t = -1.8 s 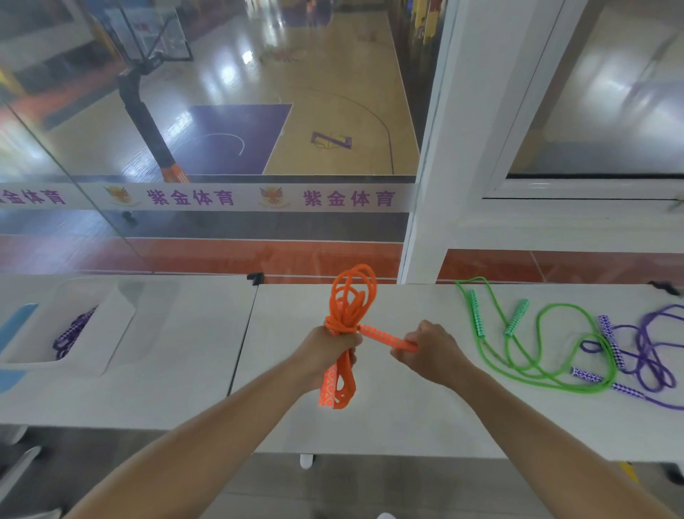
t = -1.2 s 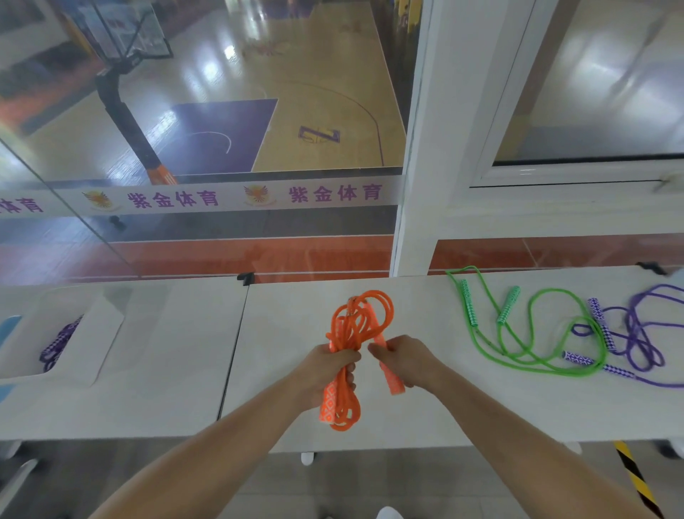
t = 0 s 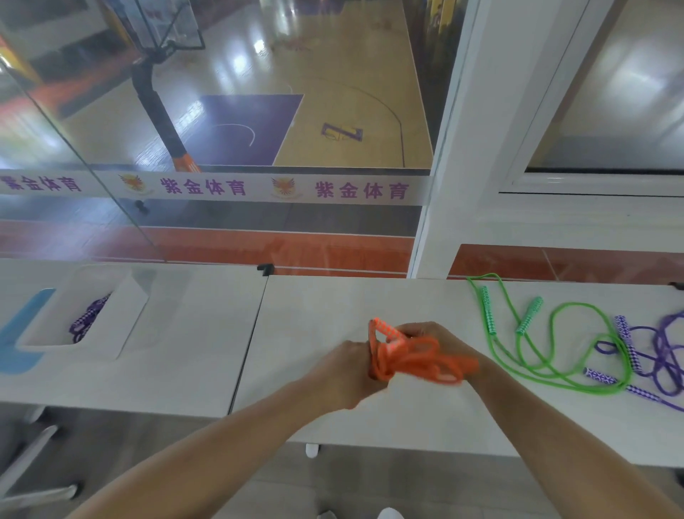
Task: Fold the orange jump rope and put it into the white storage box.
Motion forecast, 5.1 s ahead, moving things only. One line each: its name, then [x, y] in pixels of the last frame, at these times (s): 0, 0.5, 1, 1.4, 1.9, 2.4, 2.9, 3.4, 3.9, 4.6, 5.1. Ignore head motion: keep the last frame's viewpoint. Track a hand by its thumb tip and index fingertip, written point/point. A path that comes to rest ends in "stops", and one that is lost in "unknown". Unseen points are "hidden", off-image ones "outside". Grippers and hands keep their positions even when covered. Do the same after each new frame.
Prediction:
orange jump rope: [398, 357] [344, 319] [345, 349] [329, 356] [335, 363] [349, 359] [350, 362] [352, 354] [353, 348] [367, 353] [376, 355]
left hand: [380, 373]/[377, 371] [358, 324]/[339, 312] [364, 345]/[359, 352] [348, 347]/[348, 353] [350, 349]/[350, 355] [367, 362]/[355, 361] [366, 349]/[365, 353] [366, 346]/[366, 349] [369, 351]/[361, 343] [374, 358]/[361, 358] [377, 372]/[376, 372]
right hand: [412, 317]/[411, 320] [384, 371]/[381, 371] [378, 361]/[375, 374] [371, 376]/[371, 390] [366, 380]/[371, 384] [368, 360]/[374, 355] [366, 362]/[371, 355] [364, 354]/[373, 348] [370, 345]/[376, 344] [386, 355]/[393, 347] [396, 347]/[395, 336]

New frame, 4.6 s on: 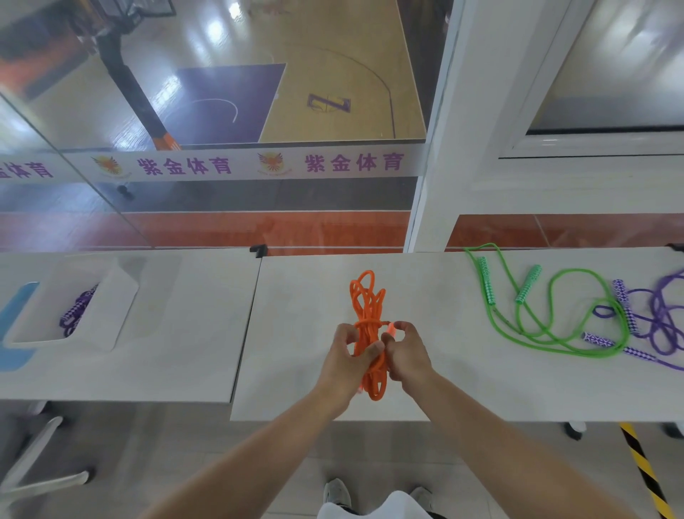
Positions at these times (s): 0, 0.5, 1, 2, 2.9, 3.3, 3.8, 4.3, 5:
orange jump rope: [369, 332] [380, 334] [379, 328] [362, 329] [346, 333] [310, 360] [25, 426] outside outside
left hand: [376, 337]/[363, 338] [380, 351]/[379, 351] [395, 358]/[381, 349] [369, 359]/[359, 328] [358, 344]/[362, 342] [327, 371]/[337, 368] [136, 398]/[140, 401] outside/[5, 379] [57, 288]/[62, 287]
right hand: [388, 333]/[394, 324] [398, 324]/[396, 313] [390, 325]/[386, 322] [368, 371]/[362, 362] [355, 370]/[349, 352] [334, 370]/[327, 357] [141, 410]/[106, 417] [48, 351]/[37, 358] [40, 277]/[54, 275]

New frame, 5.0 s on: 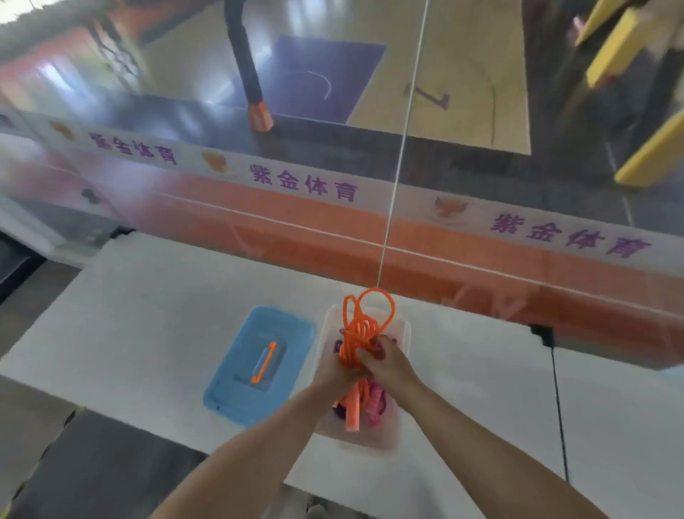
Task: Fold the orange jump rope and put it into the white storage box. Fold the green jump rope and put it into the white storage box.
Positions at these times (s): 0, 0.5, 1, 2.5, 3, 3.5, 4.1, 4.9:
orange jump rope: [358, 351] [342, 365] [338, 380] [442, 479] hidden hidden hidden hidden
left hand: [372, 372]/[368, 365] [336, 361]/[341, 356] [351, 367]/[349, 340] outside outside outside outside outside
right hand: [356, 352]/[358, 344] [358, 373]/[353, 377] [365, 381]/[356, 384] outside outside outside outside outside

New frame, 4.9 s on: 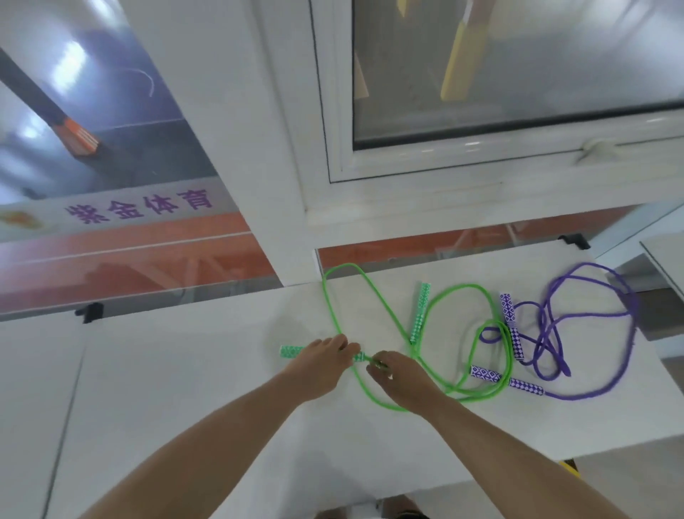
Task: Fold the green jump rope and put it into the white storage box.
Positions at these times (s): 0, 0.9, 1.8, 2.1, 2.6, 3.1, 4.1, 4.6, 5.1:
green jump rope: [415, 351] [378, 357] [369, 355] [356, 356] [347, 348] [333, 347] [339, 357] [328, 332] [330, 346]
left hand: [344, 359]/[351, 348] [276, 309]/[289, 316] [316, 334]/[318, 330] [296, 320]/[304, 329] [299, 317]/[309, 327] [264, 318]/[271, 326] [310, 349]/[306, 361] [232, 323]/[228, 336] [308, 342]/[306, 355]
right hand: [371, 366]/[375, 371] [348, 329]/[340, 317] [328, 335]/[337, 352] [324, 345]/[338, 361] [313, 340]/[306, 353] [313, 353]/[322, 370] [314, 338]/[327, 351] [367, 328]/[367, 342] [302, 353]/[304, 367]

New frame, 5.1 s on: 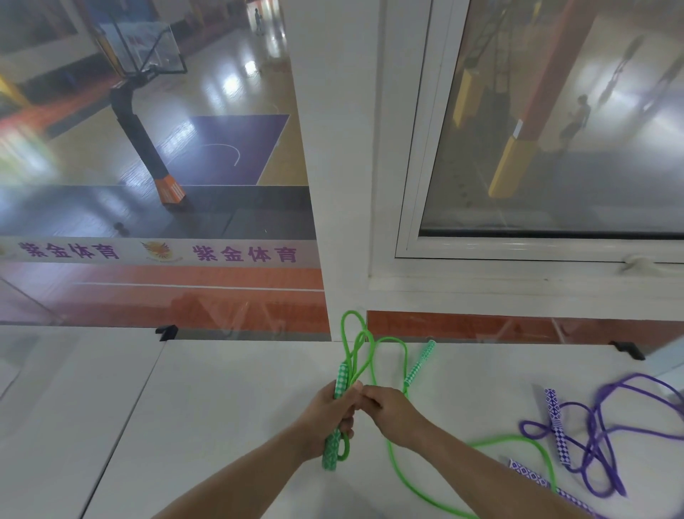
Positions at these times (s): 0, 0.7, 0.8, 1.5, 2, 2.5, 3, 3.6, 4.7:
green jump rope: [376, 398] [362, 401] [362, 400] [351, 397] [351, 402] [349, 400] [327, 384] [332, 384] [319, 388]
left hand: [360, 388]/[355, 400] [348, 375]/[343, 385] [351, 375]/[349, 389] [308, 355]/[309, 365] [347, 387]/[354, 400] [343, 399]/[331, 408] [313, 368]/[308, 381] [334, 369]/[334, 383] [327, 376]/[329, 388]
right hand: [354, 397]/[352, 411] [361, 407]/[356, 419] [356, 402]/[353, 414] [377, 408]/[380, 422] [358, 386]/[357, 400] [367, 391]/[380, 403] [383, 387]/[380, 398] [358, 400]/[363, 417] [359, 399]/[356, 412]

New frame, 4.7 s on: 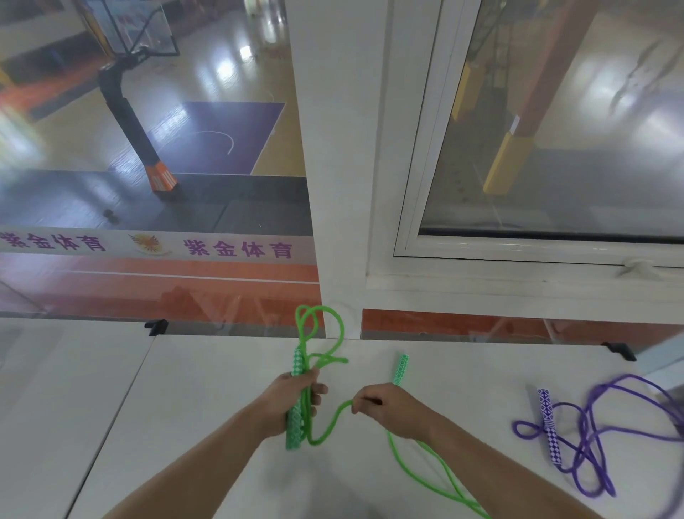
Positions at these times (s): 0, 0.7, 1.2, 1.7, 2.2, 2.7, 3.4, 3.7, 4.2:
green jump rope: [314, 390] [321, 385] [309, 380] [326, 388] [284, 371] [337, 395] [269, 358] [309, 380] [326, 392]
left hand: [322, 377]/[324, 389] [327, 400]/[326, 402] [319, 373]/[310, 388] [344, 389]/[340, 396] [292, 351]/[285, 363] [351, 392]/[357, 407] [279, 354]/[270, 365] [326, 380]/[316, 388] [345, 392]/[344, 403]
right hand: [354, 401]/[351, 415] [376, 390]/[388, 405] [374, 396]/[367, 409] [344, 401]/[350, 418] [379, 413]/[373, 425] [348, 392]/[358, 409] [411, 388]/[405, 400] [374, 393]/[364, 399] [344, 402]/[345, 416]

